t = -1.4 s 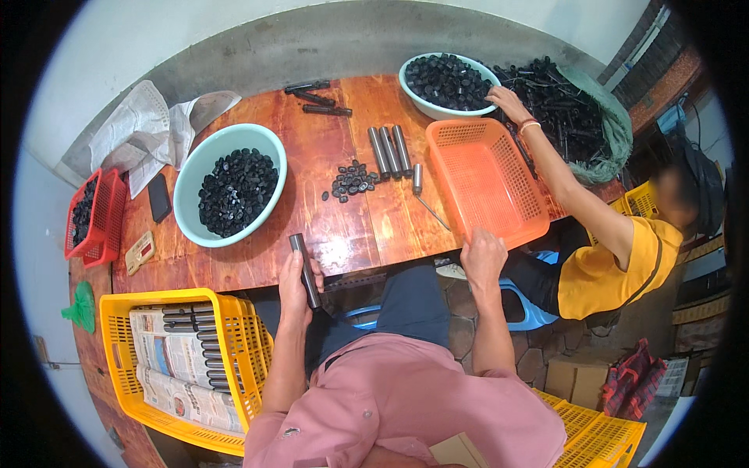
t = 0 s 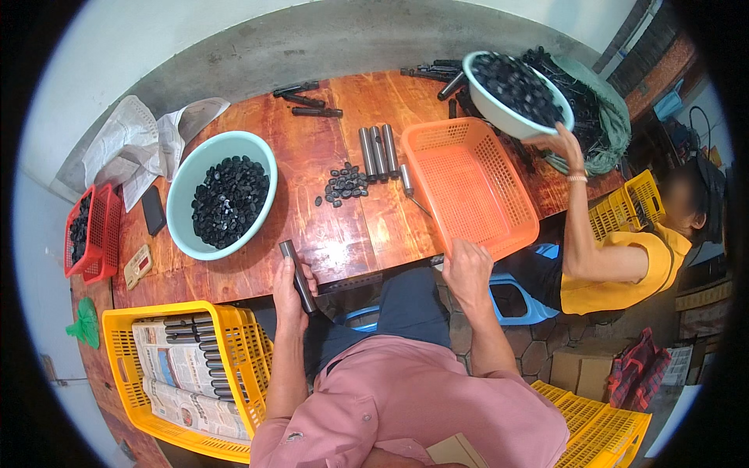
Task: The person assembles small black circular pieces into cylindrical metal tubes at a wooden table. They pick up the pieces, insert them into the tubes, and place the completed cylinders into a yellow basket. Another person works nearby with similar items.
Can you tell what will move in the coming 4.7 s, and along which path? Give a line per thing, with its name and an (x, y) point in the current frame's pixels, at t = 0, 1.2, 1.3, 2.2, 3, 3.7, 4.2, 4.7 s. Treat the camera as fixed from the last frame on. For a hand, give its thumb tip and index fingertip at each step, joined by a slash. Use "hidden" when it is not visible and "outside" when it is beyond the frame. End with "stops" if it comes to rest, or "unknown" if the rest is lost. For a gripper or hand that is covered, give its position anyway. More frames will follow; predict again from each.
orange plastic basket: (469, 187) (417, 109) stops
dark metal tube: (297, 277) (291, 281) (290, 281) (308, 280) (323, 307) (365, 295) (356, 277) (335, 273)
left hand: (287, 257)/(303, 257) (279, 261)/(295, 263) (278, 262)/(293, 262) (298, 259)/(315, 260) (312, 285)/(330, 293) (360, 273)/(375, 281) (329, 254)/(363, 252) (322, 263)/(346, 242)
right hand: (449, 255)/(455, 252) (397, 152)/(400, 151) (398, 152)/(402, 149) (438, 237)/(442, 229) (353, 333)/(349, 328) (378, 323)/(375, 318) (374, 327)/(371, 324) (367, 320)/(365, 318)

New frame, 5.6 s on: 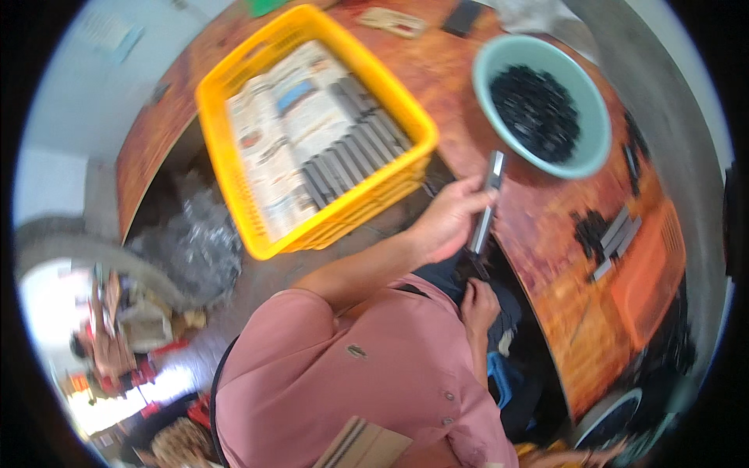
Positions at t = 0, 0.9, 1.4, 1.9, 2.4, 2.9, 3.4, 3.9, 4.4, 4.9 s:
dark metal tube: (486, 205) (328, 152) (466, 232) (448, 252) (448, 249) (450, 241) (430, 226) (443, 235) stops
folded newspaper sheet: (264, 158) (264, 158) (264, 158) (273, 158) (274, 157) (276, 153) (214, 169) (229, 179) (233, 173) (227, 170)
left hand: (493, 193)/(498, 188) (338, 136)/(336, 136) (299, 130)/(290, 117) (272, 166)/(263, 150) (271, 154)/(265, 147) (265, 136)/(267, 133) (183, 164)/(186, 159) (208, 218)/(202, 210) (238, 193)/(247, 184) (242, 183)/(223, 165)
right hand: (472, 285)/(472, 281) (462, 263)/(464, 250) (439, 250)/(444, 236) (429, 267)/(437, 257) (434, 269)/(440, 258) (432, 265)/(436, 253) (415, 255)/(419, 243) (426, 262)/(430, 250) stops

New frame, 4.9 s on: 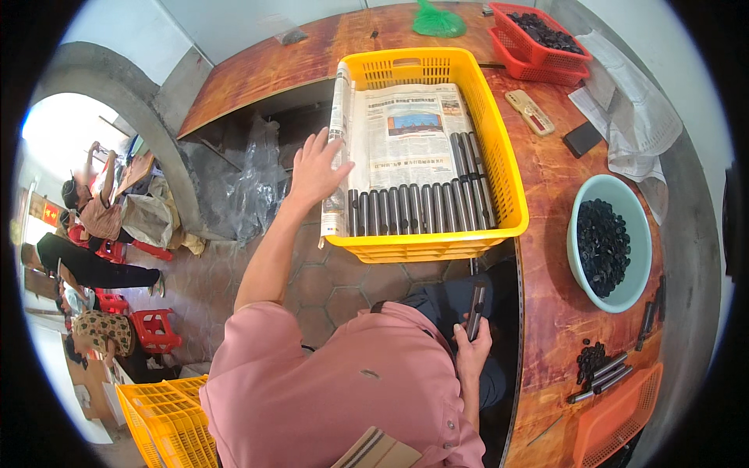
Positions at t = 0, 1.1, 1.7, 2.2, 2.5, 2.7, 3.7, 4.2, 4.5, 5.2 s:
dark metal tube: (475, 312) (439, 131) (444, 155) (436, 149) (432, 146) (440, 150) (456, 160) stops
dark metal tube: (607, 364) (607, 364) (607, 364) (607, 364) (607, 364) (607, 364) (607, 364) (618, 357) (612, 352) (570, 367)
thin metal rod: (544, 429) (544, 429) (544, 429) (544, 429) (544, 429) (544, 429) (557, 428) stops
folded newspaper sheet: (337, 146) (358, 147) stops
left hand: (342, 165)/(335, 140) (442, 125)/(440, 133) (449, 158)/(437, 145) (454, 157)/(443, 139) (440, 141)/(433, 124) (444, 143)/(436, 129) (572, 167)/(590, 153) (570, 352)/(595, 340) (555, 353)/(584, 335) (569, 368)/(578, 363)
right hand: (457, 327)/(465, 318) (481, 344)/(488, 334) (469, 353)/(471, 350) (463, 357)/(463, 354) (462, 348)/(465, 346) (465, 362)/(468, 359) (551, 431)/(551, 433) (607, 362)/(608, 360) (614, 350)/(618, 352) (555, 367)/(567, 376)

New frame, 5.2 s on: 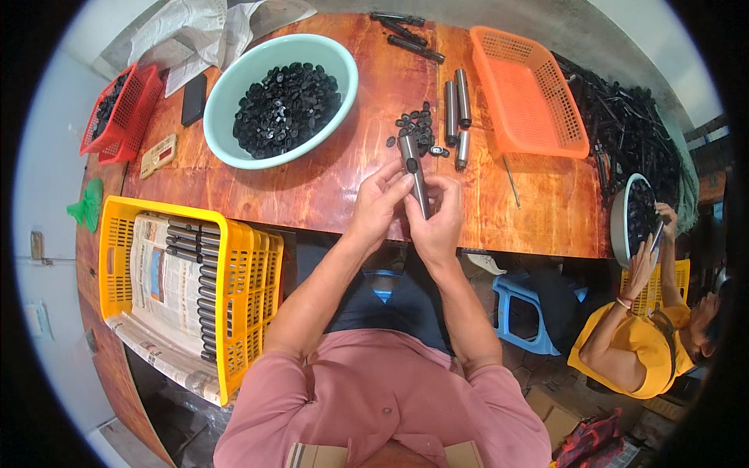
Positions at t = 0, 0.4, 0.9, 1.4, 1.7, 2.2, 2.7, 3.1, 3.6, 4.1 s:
dark metal tube: (414, 175) (411, 198) (399, 199) (394, 204) (383, 197) stops
left hand: (413, 178)/(417, 159) (408, 208)/(411, 176) (395, 198)/(399, 174) (388, 195)/(399, 184) (377, 186)/(390, 176) (377, 179)/(391, 169) stops
right hand: (409, 194)/(427, 178) (403, 216)/(419, 198) (393, 231)/(405, 206) (391, 231)/(403, 208) (402, 219)/(404, 208) (515, 189)/(521, 186) (525, 193)/(530, 195) (447, 174)/(448, 166) (418, 173)/(418, 167) (422, 166)/(418, 160)

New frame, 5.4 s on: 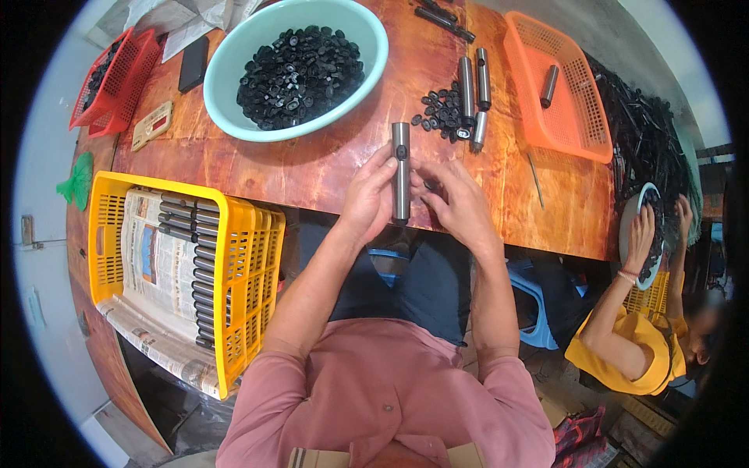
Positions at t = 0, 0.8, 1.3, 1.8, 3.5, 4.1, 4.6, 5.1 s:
dark metal tube: (400, 173) (408, 176) (411, 180) (403, 190) (434, 173) (428, 177) stops
short silver metal cylinder: (479, 131) (479, 131) (479, 131) (479, 131) (479, 131) (479, 131) (497, 119) (515, 114)
small black oval piece: (431, 185) (433, 167) (417, 162) hidden hidden hidden hidden hidden
left hand: (392, 158)/(405, 144) (404, 163)/(415, 146) (408, 168)/(417, 149) (404, 161)/(424, 171) (425, 187)/(436, 162) (427, 189)/(438, 167) (429, 189)/(437, 168) (430, 190)/(431, 175)
right hand: (431, 191)/(429, 176) (436, 178)/(439, 161) (424, 173)/(424, 158) (431, 181)/(437, 159) (458, 175)/(452, 165) (462, 170)/(465, 159) (503, 131)/(511, 125) (446, 127)/(453, 126)

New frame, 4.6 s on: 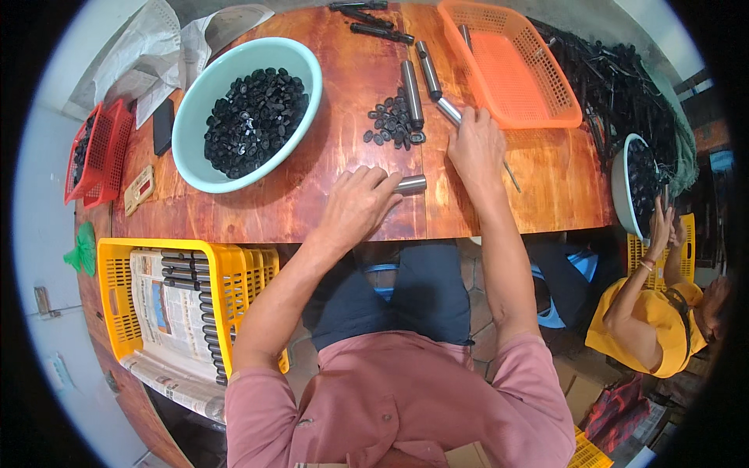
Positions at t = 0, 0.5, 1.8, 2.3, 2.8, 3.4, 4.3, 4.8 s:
dark metal tube: (391, 187) (389, 189) (348, 228) (168, 297) (191, 286) (192, 284) (195, 282) (200, 286)
short silver metal cylinder: (451, 113) (469, 103) stops
left hand: (396, 200)/(398, 178) (397, 200)/(393, 186) (332, 229)/(346, 238) (156, 289)/(164, 289) (182, 281)/(186, 289) (173, 275)/(166, 284) (163, 256)/(167, 258) (168, 250)/(171, 247)
right hand: (460, 124)/(465, 116) (400, 135)/(407, 131) (424, 143)/(431, 140) stops

